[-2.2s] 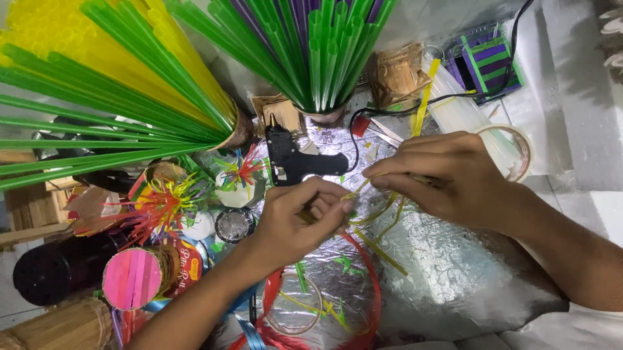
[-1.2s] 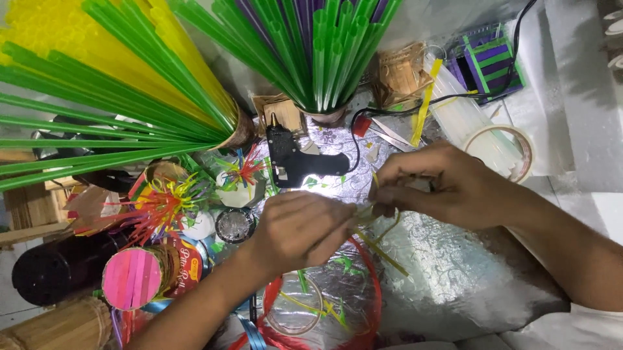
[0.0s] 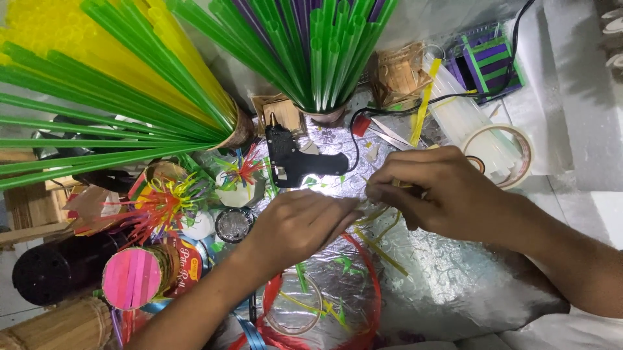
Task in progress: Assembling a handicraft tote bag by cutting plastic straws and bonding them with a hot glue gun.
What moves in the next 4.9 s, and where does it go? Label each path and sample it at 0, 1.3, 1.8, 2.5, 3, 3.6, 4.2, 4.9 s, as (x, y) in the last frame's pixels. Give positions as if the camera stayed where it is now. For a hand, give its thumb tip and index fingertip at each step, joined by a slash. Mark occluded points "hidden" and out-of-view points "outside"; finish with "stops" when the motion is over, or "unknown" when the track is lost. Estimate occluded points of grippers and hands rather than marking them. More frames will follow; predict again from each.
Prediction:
thin knotted yellow straw strip: (364, 209) (343, 195) (351, 191) (353, 190) (364, 203) (365, 213) stops
left hand: (357, 213)/(354, 207) (339, 202)/(342, 196) (349, 202)/(350, 204) (354, 203)/(362, 199) (354, 203)/(364, 209) (355, 220)/(357, 232) (362, 224)/(363, 215) (349, 213)/(349, 234)
right hand: (370, 196)/(371, 198) (396, 195)/(396, 134) (381, 187)/(387, 176) (379, 177)/(391, 173) (376, 202)/(370, 187) (377, 218)/(378, 207) (373, 201)/(376, 208) (383, 206)/(383, 202)

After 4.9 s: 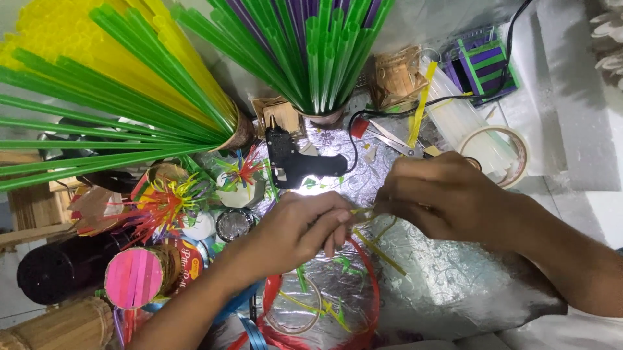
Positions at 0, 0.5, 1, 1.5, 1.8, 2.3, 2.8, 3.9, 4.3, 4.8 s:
thin knotted yellow straw strip: (361, 211) (369, 215) (372, 216) (369, 231) (368, 218) (367, 222) (360, 222) (337, 187) (319, 178) (327, 179)
long flat yellow straw strip: (421, 105) (421, 105) (421, 105) (421, 105) (421, 105) (421, 105) (421, 105) (421, 105) (403, 168) (410, 126)
left hand: (347, 213)/(347, 234) (346, 218)/(359, 211) (352, 233)/(363, 222) (360, 247)/(355, 247) (360, 225)/(351, 231) (355, 225)/(343, 248) (359, 227)/(359, 230) (335, 199)/(342, 194) (320, 188)/(328, 192) (332, 198)/(343, 180)
right hand: (380, 206)/(380, 202) (383, 198)/(392, 206) (382, 200)/(390, 208) (377, 217)/(380, 215) (372, 203)/(398, 214) (369, 204)/(404, 229) (365, 222)/(367, 217) (396, 212)/(388, 213) (394, 221)/(388, 218) (334, 199)/(336, 155)

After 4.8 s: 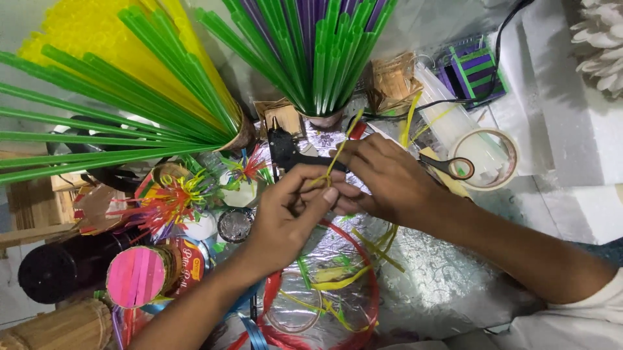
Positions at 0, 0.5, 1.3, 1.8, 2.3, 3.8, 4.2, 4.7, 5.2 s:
thin knotted yellow straw strip: (328, 178) (365, 207) stops
long flat yellow straw strip: (408, 126) (408, 126) (379, 222) (348, 217) (418, 141) (380, 200) (387, 201) (490, 160) (484, 190)
left hand: (334, 195)/(344, 178) (354, 215)/(362, 206) (351, 207)/(348, 200) (357, 225)/(365, 200) (378, 305)/(392, 263) (370, 220)/(369, 217) (374, 227)/(366, 230) (338, 269)/(343, 269) (314, 260)/(311, 254)
right hand: (334, 199)/(335, 156) (435, 155)/(420, 146) (399, 204)/(395, 200) (391, 211)/(386, 204) (430, 171)/(429, 159) (377, 217)/(378, 220) (384, 215)/(389, 214) (493, 149)/(484, 155) (498, 205)/(504, 216)

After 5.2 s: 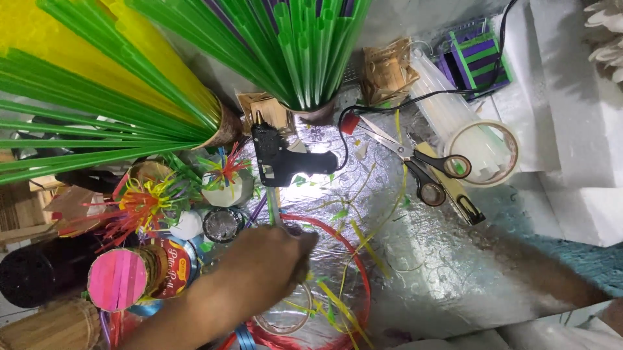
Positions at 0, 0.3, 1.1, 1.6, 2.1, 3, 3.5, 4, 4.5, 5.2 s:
thin knotted yellow straw strip: (346, 202) (346, 202) hidden hidden hidden hidden hidden hidden hidden (353, 212)
long flat yellow straw strip: (471, 196) (470, 212) (376, 221) hidden hidden hidden hidden hidden hidden hidden
left hand: (304, 260)/(302, 253) (360, 340)/(381, 309) (314, 220)/(323, 207) (279, 199)/(284, 185) (330, 210)/(337, 206) (326, 203)/(334, 203) (322, 205)/(322, 204) (271, 237)/(288, 216) (277, 291)/(269, 294) (329, 247)/(331, 257)
right hand: (494, 209)/(501, 221) (478, 231)/(472, 240) (421, 232)/(419, 227) (432, 237)/(423, 219) (395, 211)/(385, 204) (396, 201)/(395, 195) (393, 184)/(390, 178) (379, 176)/(374, 168) (392, 204)/(380, 191) (301, 181)/(293, 140)

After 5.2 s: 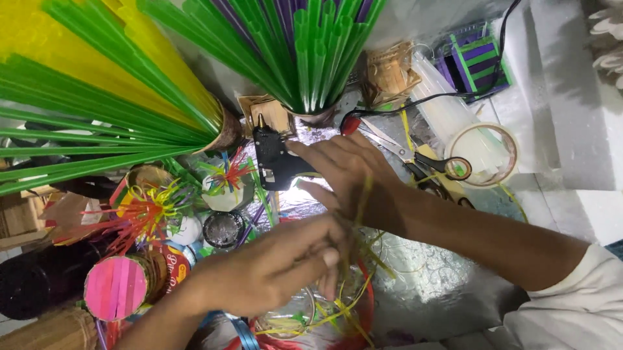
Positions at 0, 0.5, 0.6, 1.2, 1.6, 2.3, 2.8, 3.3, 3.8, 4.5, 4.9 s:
black hot glue gun: (280, 161) (320, 170) (350, 176) (535, 151) (446, 204) (395, 206) stops
thin knotted yellow straw strip: (358, 219) (348, 309) (345, 331) (319, 176) (316, 172) (322, 179) stops
left hand: (336, 254)/(336, 264) (328, 302)/(334, 312) (338, 321)/(355, 327) (318, 194)/(338, 201) (318, 190)/(334, 168) (317, 194)/(324, 191) (320, 197)/(324, 186) (319, 194)/(325, 185) stops
right hand: (302, 187)/(293, 145) (336, 182)/(330, 155) (359, 195)/(350, 146) (480, 171)/(461, 124) (400, 197)/(395, 190) (379, 202)/(381, 202) (374, 200)/(375, 206) (377, 207)/(383, 214) (374, 201)/(380, 206) (373, 202)/(387, 209) (377, 198)/(392, 210)

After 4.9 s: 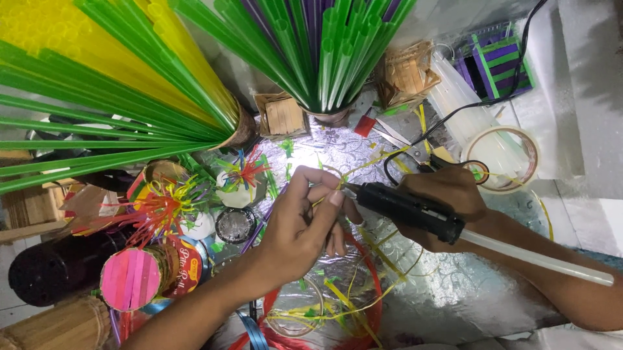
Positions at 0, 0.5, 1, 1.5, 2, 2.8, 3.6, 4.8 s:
black hot glue gun: (409, 210) (407, 210) (406, 212) (406, 209) (348, 194) (301, 158) stops
thin knotted yellow straw strip: (343, 180) (342, 180) (340, 179) (341, 180) (301, 198) (323, 192) (328, 182) (344, 172)
left hand: (330, 196)/(336, 186) (333, 195)/(339, 187) (331, 194)/(336, 188) (334, 198)/(335, 187) (305, 215)/(302, 212) (320, 211)/(319, 206) (328, 199)/(326, 200) (337, 195)/(344, 185)
right hand: (393, 200)/(407, 212) (389, 208)/(404, 214) (388, 206)/(392, 210) (387, 203)/(387, 207) (376, 217)/(350, 176) (349, 173)/(359, 172) (388, 191)/(393, 198) (423, 214)/(426, 199)

